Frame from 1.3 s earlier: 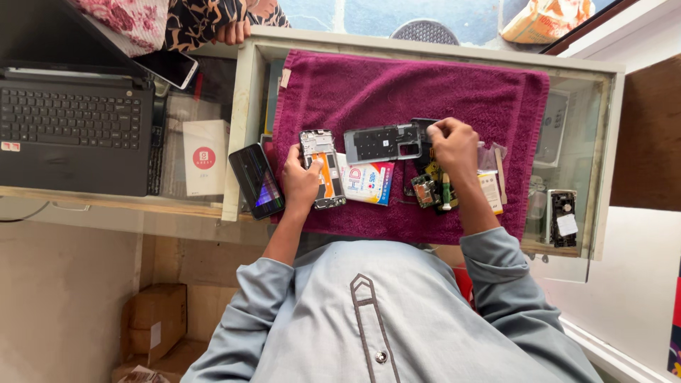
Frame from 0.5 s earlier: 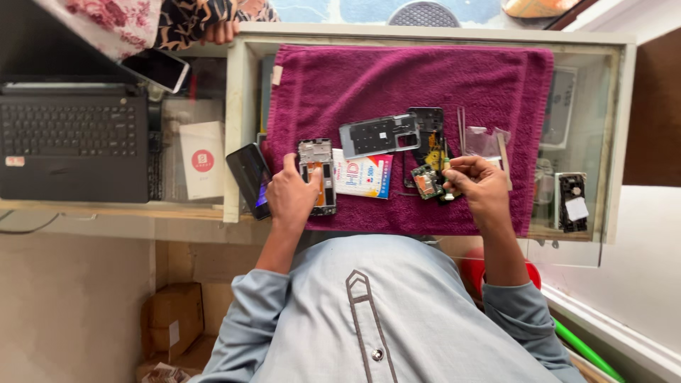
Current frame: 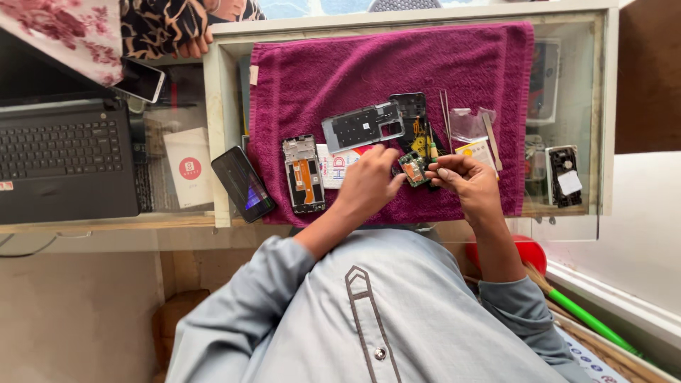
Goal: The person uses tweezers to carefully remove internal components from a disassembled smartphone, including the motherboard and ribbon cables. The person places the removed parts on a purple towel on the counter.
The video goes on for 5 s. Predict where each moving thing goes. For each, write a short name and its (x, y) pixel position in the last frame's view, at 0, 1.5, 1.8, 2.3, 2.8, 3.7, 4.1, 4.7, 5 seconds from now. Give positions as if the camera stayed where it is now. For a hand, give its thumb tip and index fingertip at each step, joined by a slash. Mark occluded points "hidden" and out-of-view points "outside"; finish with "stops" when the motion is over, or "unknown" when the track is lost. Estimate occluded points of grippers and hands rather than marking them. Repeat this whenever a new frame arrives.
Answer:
small phone motherboard: (414, 169) (403, 168) (392, 162) (388, 159) (395, 162) (394, 165) (394, 167) (395, 172) (393, 177)
left hand: (403, 178)/(393, 159) (392, 170)/(393, 152) (391, 172)/(392, 152) (388, 168)/(390, 151) (379, 159)/(388, 154) (376, 157)/(386, 153) (378, 160)/(388, 154) (381, 165)/(384, 160) (382, 169)/(382, 161)
right hand: (442, 169)/(438, 160) (433, 154)/(441, 140) (399, 153)/(406, 149) (388, 155)/(392, 150) (389, 158)/(392, 149) (387, 165)/(396, 154) (389, 162)/(396, 152) (396, 168)/(398, 155) (395, 175)/(399, 163)

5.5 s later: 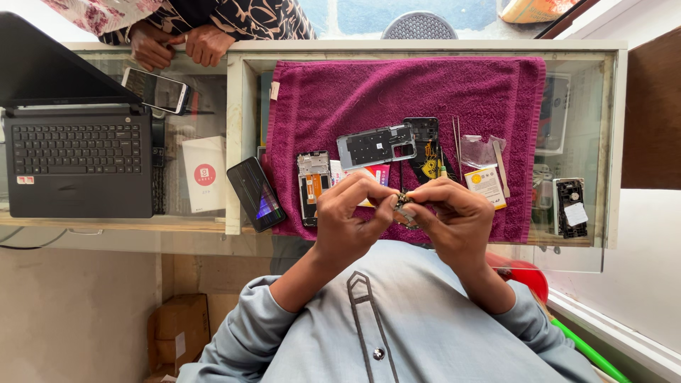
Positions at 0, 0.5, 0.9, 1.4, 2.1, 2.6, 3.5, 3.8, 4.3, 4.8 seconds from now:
small phone motherboard: (405, 206) (405, 198) (406, 204) (410, 204) (406, 203) (384, 214) (354, 188) stops
gray phone back cover: (377, 147) (377, 147) (377, 147) (377, 147) (377, 147) (377, 147) (377, 147) (372, 144) (373, 139) (360, 132)
left hand: (394, 195)/(392, 195) (389, 188)/(393, 185) (395, 198)/(393, 196) (395, 205)/(399, 200) (382, 198)/(396, 202) (364, 216)/(374, 218) (316, 198)/(313, 190) (357, 167)/(351, 129) (366, 163)/(355, 122) (354, 153)/(336, 114)
right hand: (409, 207)/(413, 194) (411, 199)/(411, 198) (410, 202)/(408, 200) (417, 201)/(415, 197) (419, 203)/(414, 205) (394, 213)/(394, 211) (399, 170)/(410, 165) (418, 174)/(433, 168) (435, 170)/(443, 167) (445, 169)/(449, 165)

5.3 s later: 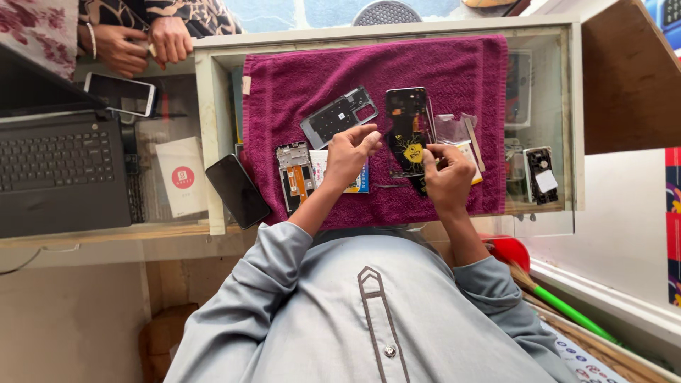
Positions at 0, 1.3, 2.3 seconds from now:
black phone frame: (409, 132) (395, 160) (396, 177)
left hand: (376, 135)/(376, 126) (381, 161)/(395, 163) (393, 188)/(401, 182)
right hand: (426, 151)/(429, 147) (404, 178)/(402, 172) (417, 184)/(416, 177)

